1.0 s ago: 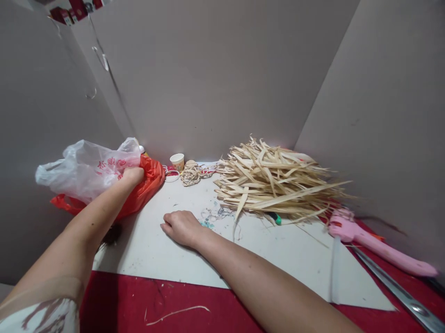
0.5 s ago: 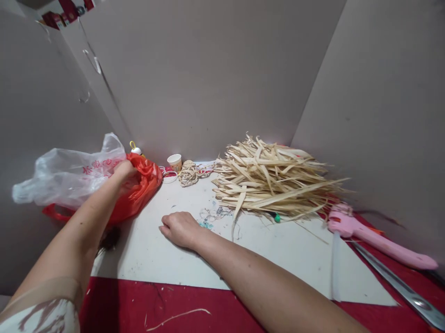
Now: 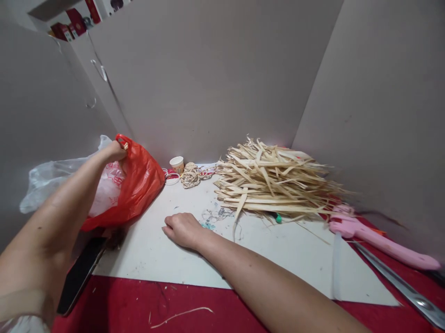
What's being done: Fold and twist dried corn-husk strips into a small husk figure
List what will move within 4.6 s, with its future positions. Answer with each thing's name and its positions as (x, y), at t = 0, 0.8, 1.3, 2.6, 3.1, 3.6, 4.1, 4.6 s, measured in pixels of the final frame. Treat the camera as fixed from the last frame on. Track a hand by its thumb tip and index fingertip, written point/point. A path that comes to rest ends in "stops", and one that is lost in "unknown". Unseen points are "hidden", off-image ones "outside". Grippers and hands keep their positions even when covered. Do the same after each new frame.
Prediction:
red plastic bag: hidden (142, 188) (142, 188) hidden (141, 178) (139, 185) (136, 191) (136, 191)
translucent white plastic bag: hidden (90, 186) (90, 186) hidden (112, 183) (108, 184) (103, 185) (103, 185)
bundle of wide corn husks: hidden (80, 167) (174, 211) (199, 195) (203, 210) stops
single wide corn husk strip: hidden hidden hidden hidden hidden (196, 192) (195, 181) (213, 187)
right hand: (165, 228)/(169, 230) (160, 221)/(165, 226) (176, 192)/(169, 195) (193, 202)/(193, 191) (204, 183)/(202, 181) (211, 197)/(206, 195) (199, 182)/(197, 187) (225, 237)/(224, 236)

